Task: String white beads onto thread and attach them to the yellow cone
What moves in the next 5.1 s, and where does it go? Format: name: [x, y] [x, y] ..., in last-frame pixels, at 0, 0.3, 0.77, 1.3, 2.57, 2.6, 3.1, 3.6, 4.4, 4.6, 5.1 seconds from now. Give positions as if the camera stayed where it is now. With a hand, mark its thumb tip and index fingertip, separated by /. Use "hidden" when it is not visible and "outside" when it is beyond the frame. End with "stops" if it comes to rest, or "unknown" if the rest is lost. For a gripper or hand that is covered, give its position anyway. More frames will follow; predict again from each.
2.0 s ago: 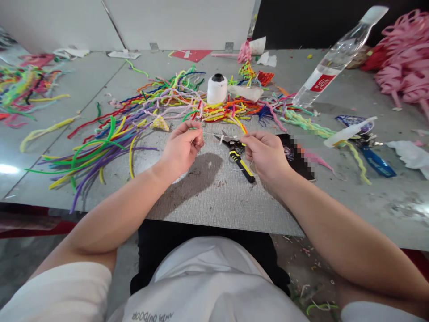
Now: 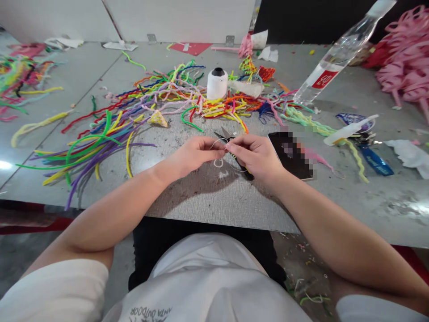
white thread with small bead loop: [219, 161] [218, 144] [218, 152] [216, 174] [221, 171] [222, 172] [221, 183] [220, 167] [224, 162] [227, 161] [224, 165]
left hand: [229, 154]/[225, 155] [222, 137]/[216, 144] [223, 149]/[220, 154] [224, 166]/[223, 171] [223, 169]/[226, 158] [224, 170]/[225, 161] [227, 185]/[212, 189] [221, 168]/[233, 136] [225, 161]/[228, 133] [226, 155]/[229, 131] [222, 149]/[226, 128]
right hand: [224, 146]/[227, 151] [228, 142]/[233, 146] [233, 143]/[229, 136] [226, 152]/[219, 154] [226, 153]/[224, 151] [225, 155]/[223, 153] [219, 165]/[216, 165] [222, 155]/[225, 164] [220, 154]/[224, 157] [224, 151]/[229, 151] [224, 156]/[220, 159]

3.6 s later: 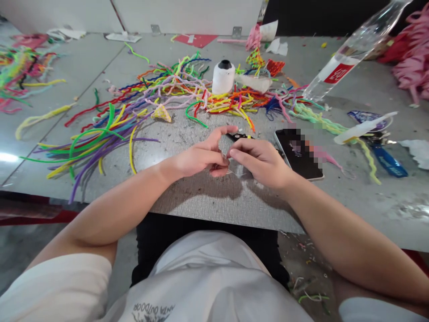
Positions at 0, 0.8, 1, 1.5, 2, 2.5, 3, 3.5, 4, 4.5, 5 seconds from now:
white thread with small bead loop: [226, 164] [229, 159] [233, 158] [230, 162] [230, 162] [226, 161] stops
left hand: [227, 165]/[239, 132] [231, 158]/[234, 129] [232, 152]/[236, 127] [228, 146]/[233, 124] [229, 154]/[233, 112] [225, 159]/[237, 120] [222, 160]/[241, 123] [224, 152]/[237, 122] [223, 144]/[235, 123] [223, 144]/[234, 138] [222, 141]/[230, 144]
right hand: [228, 151]/[231, 161] [226, 151]/[229, 153] [230, 148]/[235, 147] [230, 153]/[226, 156] [223, 155]/[228, 155] [230, 161]/[229, 153] [230, 155]/[226, 157] [227, 153]/[234, 153] [225, 156]/[226, 153] [227, 155]/[232, 158] [233, 150]/[237, 153]

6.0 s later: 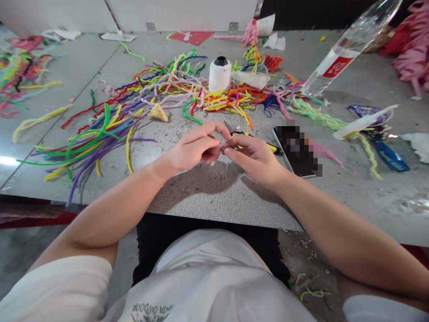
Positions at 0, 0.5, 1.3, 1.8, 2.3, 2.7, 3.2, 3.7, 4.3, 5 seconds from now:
white thread with small bead loop: [222, 156] [223, 157] [224, 152] [225, 158] [226, 164] [225, 157] [224, 154] [226, 149] [228, 138] [225, 149]
left hand: [219, 144]/[226, 140] [218, 143]/[225, 147] [217, 143]/[225, 141] [220, 148]/[229, 150] [220, 150]/[229, 152] [220, 149]/[228, 149] [218, 148]/[225, 146] [218, 139]/[224, 142] [215, 128]/[217, 133] [215, 135]/[216, 130]
right hand: [223, 152]/[224, 155] [224, 153]/[221, 157] [223, 156]/[229, 160] [225, 155]/[221, 155] [228, 153]/[224, 151] [224, 152]/[226, 148] [219, 155]/[229, 154] [227, 142]/[231, 147] [240, 129]/[251, 136] [250, 123]/[258, 132]

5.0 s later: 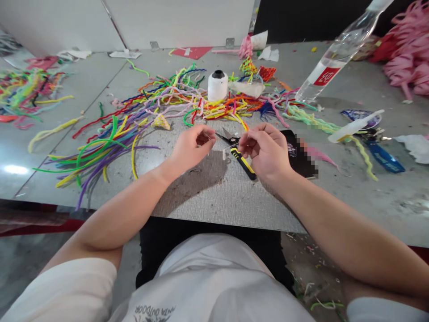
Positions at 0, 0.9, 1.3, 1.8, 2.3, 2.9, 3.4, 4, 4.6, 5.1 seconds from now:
white thread with small bead loop: [224, 154] [223, 153] [221, 149] [224, 174] [225, 176] [224, 170] [217, 171] [216, 173] [217, 161] [219, 160]
left hand: [214, 142]/[215, 137] [220, 147]/[217, 147] [220, 144]/[224, 123] [230, 173]/[235, 142] [238, 174]/[228, 169] [236, 156]/[220, 159] [228, 152]/[221, 152] [227, 156]/[226, 144] [217, 150]/[222, 142] [216, 151]/[217, 152]
right hand: [245, 130]/[254, 138] [232, 144]/[237, 149] [238, 143]/[242, 150] [228, 160]/[230, 166] [225, 157]/[227, 160] [224, 150]/[228, 150] [219, 163]/[221, 162] [221, 159]/[226, 166] [228, 147]/[231, 154] [229, 154]/[235, 160]

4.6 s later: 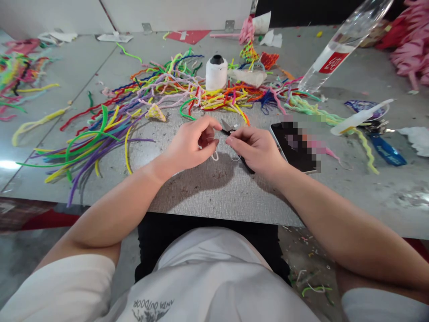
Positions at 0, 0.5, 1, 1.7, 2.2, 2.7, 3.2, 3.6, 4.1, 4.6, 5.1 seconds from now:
white thread with small bead loop: [215, 155] [217, 154] [220, 152] [222, 156] [220, 155] [217, 150] [218, 150] [221, 139] [218, 130] [215, 130] [217, 138]
left hand: [215, 143]/[220, 134] [214, 144]/[215, 144] [223, 146]/[221, 145] [225, 152]/[227, 150] [224, 145]/[223, 148] [214, 151]/[213, 152] [205, 141]/[203, 142] [198, 137]/[193, 141] [189, 130]/[186, 135] [188, 128]/[185, 130] [211, 141]/[208, 143]
right hand: [226, 140]/[230, 147] [228, 147]/[234, 154] [229, 150]/[239, 155] [230, 150]/[242, 155] [229, 148]/[237, 153] [242, 134]/[251, 141] [252, 122]/[263, 134] [266, 110]/[277, 133] [265, 115]/[278, 132] [258, 122]/[271, 134] [237, 137]/[247, 146]

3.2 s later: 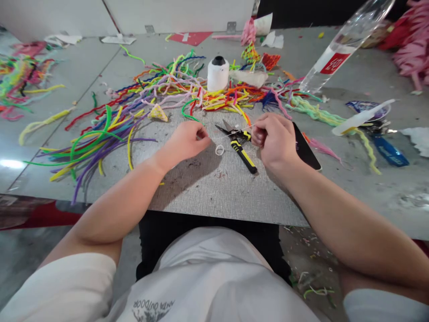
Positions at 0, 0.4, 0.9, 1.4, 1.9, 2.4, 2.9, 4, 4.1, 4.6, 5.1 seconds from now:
white thread with small bead loop: [220, 149] [223, 139] [220, 130] [216, 130] [218, 138] [221, 144] [218, 144] [221, 141] [222, 141] [221, 143] [219, 145]
left hand: [207, 141]/[205, 142] [199, 137]/[195, 140] [191, 130]/[187, 135] [190, 128]/[187, 130] [213, 140]/[210, 143] [215, 147]/[217, 147] [220, 141]/[217, 144] [225, 143]/[223, 144] [224, 144]/[222, 143] [225, 141]/[224, 142] [222, 135]/[221, 143]
right hand: [253, 122]/[264, 134] [267, 110]/[278, 133] [266, 115]/[279, 132] [259, 122]/[272, 134] [238, 137]/[248, 145] [224, 151]/[224, 147] [223, 146]/[224, 152] [225, 140]/[234, 150] stops

